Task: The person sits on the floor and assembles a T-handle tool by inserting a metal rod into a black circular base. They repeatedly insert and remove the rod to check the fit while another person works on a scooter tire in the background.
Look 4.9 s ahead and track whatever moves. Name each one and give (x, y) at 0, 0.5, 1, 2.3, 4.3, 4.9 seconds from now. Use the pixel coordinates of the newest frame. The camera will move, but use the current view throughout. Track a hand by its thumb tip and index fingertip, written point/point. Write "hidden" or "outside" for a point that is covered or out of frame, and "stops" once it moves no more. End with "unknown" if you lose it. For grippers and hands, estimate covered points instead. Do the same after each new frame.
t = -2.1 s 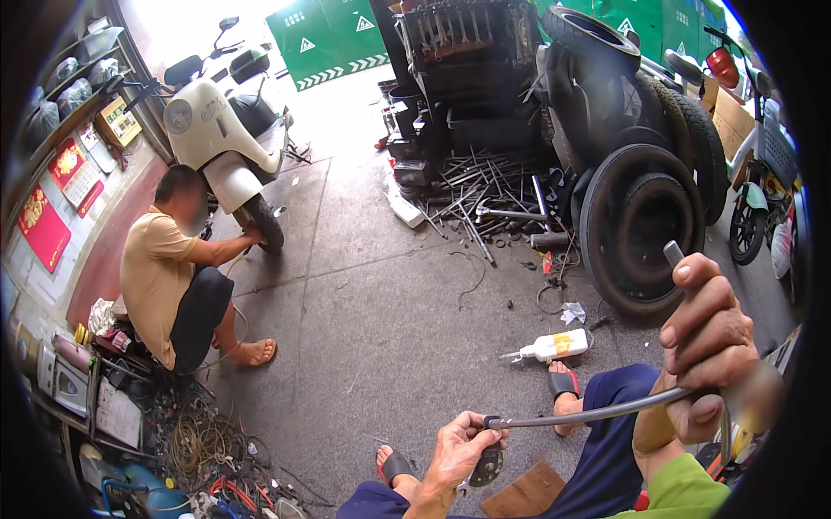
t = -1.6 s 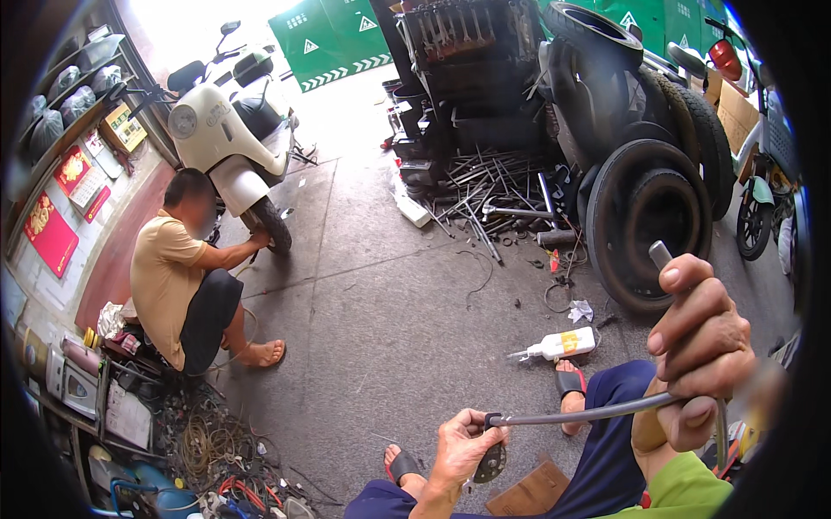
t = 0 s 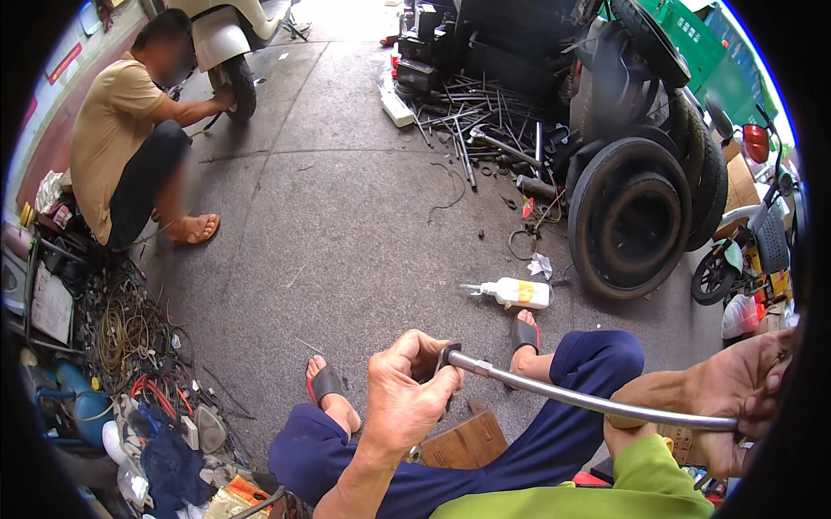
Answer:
T-handle socket wrench: (604, 406) (613, 393) (611, 383) (597, 378) (636, 377) (626, 373)
black metal bracket with round base: (443, 367) (449, 367) (442, 382) (428, 369) (464, 383) (450, 393)
left hand: (454, 367)/(453, 356) (463, 365)/(460, 358) (453, 362)/(448, 352) (439, 352)/(437, 342) (488, 384)/(481, 354) (475, 375)/(462, 353)

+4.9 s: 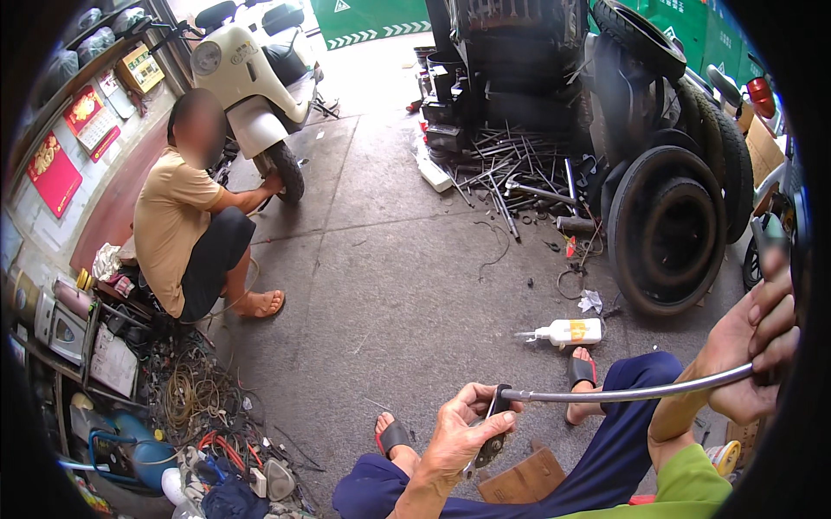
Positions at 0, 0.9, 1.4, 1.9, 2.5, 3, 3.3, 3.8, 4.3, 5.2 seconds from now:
T-handle socket wrench: (636, 394) (635, 385) (626, 395) (598, 370) (519, 317) (521, 331) (539, 325) (573, 320) (537, 279) (550, 288)
black metal bracket with round base: (493, 429) (485, 419) (466, 405) (428, 414) (388, 405) (417, 395) (430, 389) (465, 415) (459, 394) (458, 403)
small silver open-end spanner: (469, 468) (461, 462) (449, 456) (420, 456) (389, 401) (416, 401) (431, 396) (459, 439) (462, 416) (456, 423)
left hand: (514, 412)/(504, 395) (503, 406)/(494, 383) (487, 401)/(473, 374) (440, 398)/(426, 375) (404, 390)/(379, 378) (434, 390)/(412, 380) (452, 384)/(434, 380) (471, 386)/(456, 379) (458, 369)/(439, 365) (457, 376)/(440, 366)
right hand: (767, 380)/(760, 371) (780, 368)/(764, 362) unknown

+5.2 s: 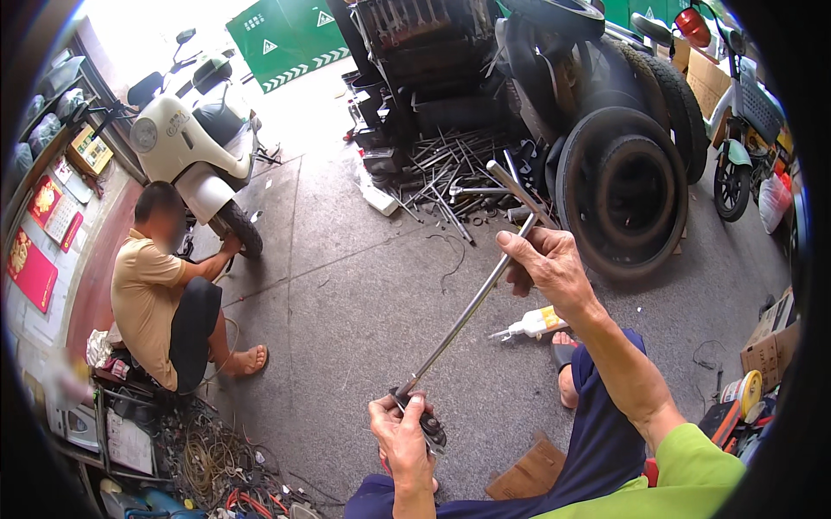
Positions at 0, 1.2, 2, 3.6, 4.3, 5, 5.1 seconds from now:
T-handle socket wrench: (476, 301) (505, 218) (496, 287) (484, 302) (478, 318) (504, 303) (510, 301)
black metal bracket with round base: (426, 422) hidden (416, 421) (418, 430) (406, 424) (425, 425) (426, 428)
left hand: (418, 397)/(402, 391) (402, 389)/(404, 386) (402, 394)/(395, 388) (406, 400)/(402, 393) (399, 395)/(399, 388) (415, 397)/(415, 389) (414, 394)/(415, 387)
right hand: (503, 233)/(508, 260) (484, 279)/(477, 244) (508, 272)/(499, 270) (493, 281)/(490, 279) (492, 291)/(485, 299) (510, 281)/(511, 293) (510, 280)/(503, 285)

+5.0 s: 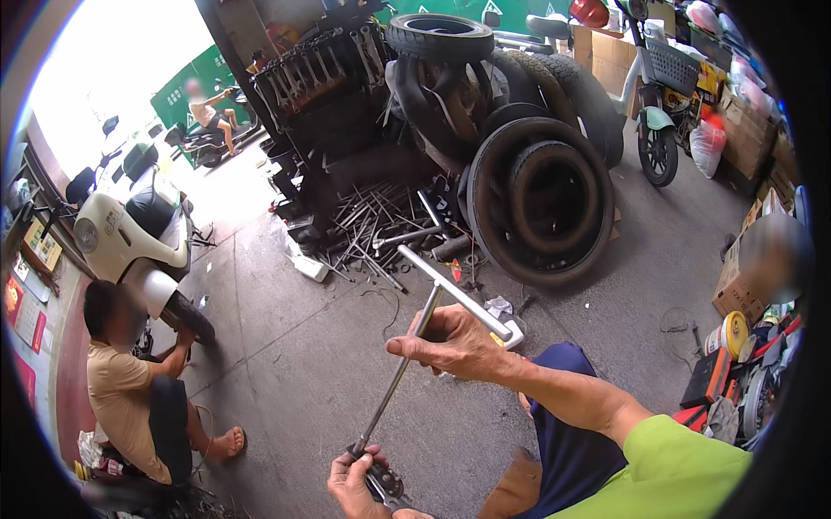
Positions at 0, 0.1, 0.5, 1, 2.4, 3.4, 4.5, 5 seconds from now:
T-handle socket wrench: (401, 370) (405, 368) (391, 380) (391, 380) (421, 375) (439, 414) (391, 389) (394, 389)
black metal bracket with round base: (382, 477) (383, 480) (373, 482) (381, 488) (416, 483) (430, 505) (366, 481) (353, 476)
small silver open-end spanner: (380, 489) (383, 492) (376, 495) (375, 498) (404, 494) (418, 516) (387, 502) hidden
left hand: (365, 455)/(364, 449) (363, 453)/(362, 447) (354, 458)/(352, 450) (363, 466)/(359, 455) (405, 458)/(403, 451) (423, 482)/(421, 473) (351, 466)/(341, 464) (342, 466)/(338, 467)
right hand: (398, 351)/(409, 357) (396, 352)/(398, 352) (393, 375)/(391, 369) (385, 368)/(398, 367) (468, 279)/(440, 235) (461, 315)/(477, 334) (455, 263)/(415, 318) (448, 278)/(422, 329)

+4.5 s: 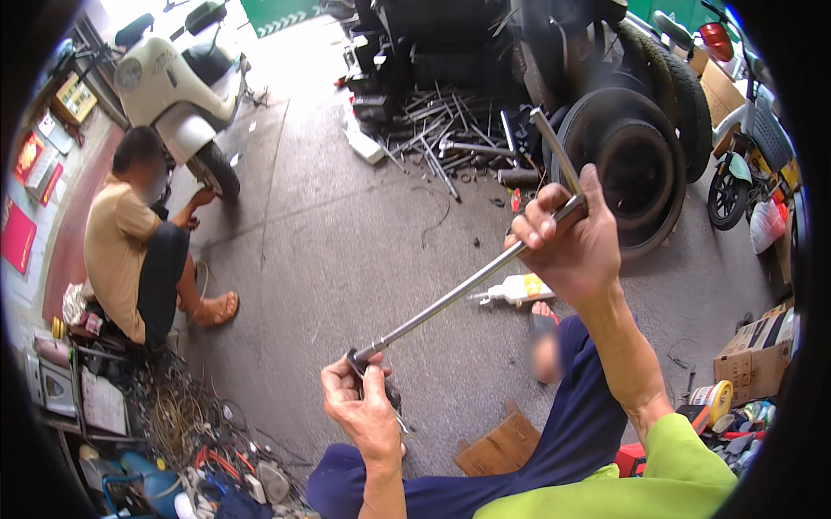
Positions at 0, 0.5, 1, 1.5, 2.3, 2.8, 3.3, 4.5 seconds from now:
T-handle socket wrench: (474, 280) (479, 282) (493, 294) (499, 296) (529, 319) (504, 320) (466, 326) (438, 383)
black metal bracket with round base: (384, 389) (370, 380) (397, 382) (426, 408) (441, 423) (407, 408) (362, 395) (396, 380)
small silver open-end spanner: (400, 422) hidden hidden hidden (435, 440) (410, 435) (379, 426) (401, 418)
left hand: (372, 366)/(361, 360) (362, 364)/(356, 364) (389, 370)/(380, 367) (408, 370)/(399, 370) (441, 379)/(434, 378) (389, 385)/(388, 373) (343, 379)/(338, 363) (386, 361)/(362, 321)
right hand: (590, 169)/(546, 202) (570, 183)/(548, 218) (570, 192)/(579, 235) (569, 193)/(575, 241) (608, 208)/(599, 280) (596, 267)/(517, 291) (567, 295)/(546, 291) (402, 386)/(412, 385)

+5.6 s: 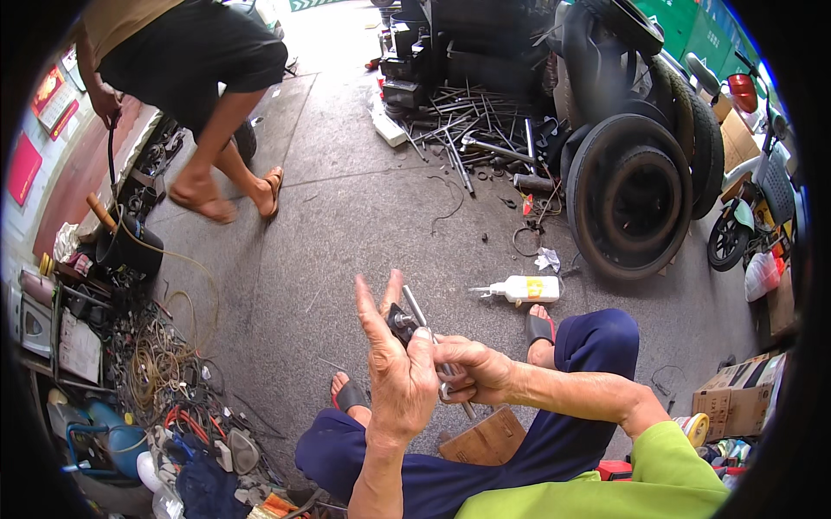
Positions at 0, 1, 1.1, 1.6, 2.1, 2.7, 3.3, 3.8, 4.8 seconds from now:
T-handle socket wrench: (431, 337) (486, 286) (475, 269) (450, 272) (446, 285) (435, 304) (453, 302) (469, 256) (498, 254)
black metal bracket with round base: (406, 331) (342, 344) (331, 332) (292, 324) (305, 336) (288, 342) (341, 365) (366, 358) (416, 378)
small silver open-end spanner: (440, 387) (371, 405) (355, 394) (325, 373) (340, 385) (337, 399) (356, 411) (376, 394) (416, 395)
left hand: (415, 335)/(357, 276) (341, 332)/(288, 277) (331, 321)/(283, 267) (290, 313)/(246, 268) (300, 324)/(273, 282) (289, 339)/(281, 311) (321, 348)/(332, 332) (341, 328)/(353, 319) (401, 335)/(408, 329)
right hand: (429, 343)/(431, 361) (490, 285)/(486, 293) (528, 254)/(519, 271) (595, 211)/(570, 249) (584, 216)/(564, 256) (569, 231)/(545, 267) (554, 242)/(540, 245) (580, 203)/(562, 177) (578, 188)/(540, 187)

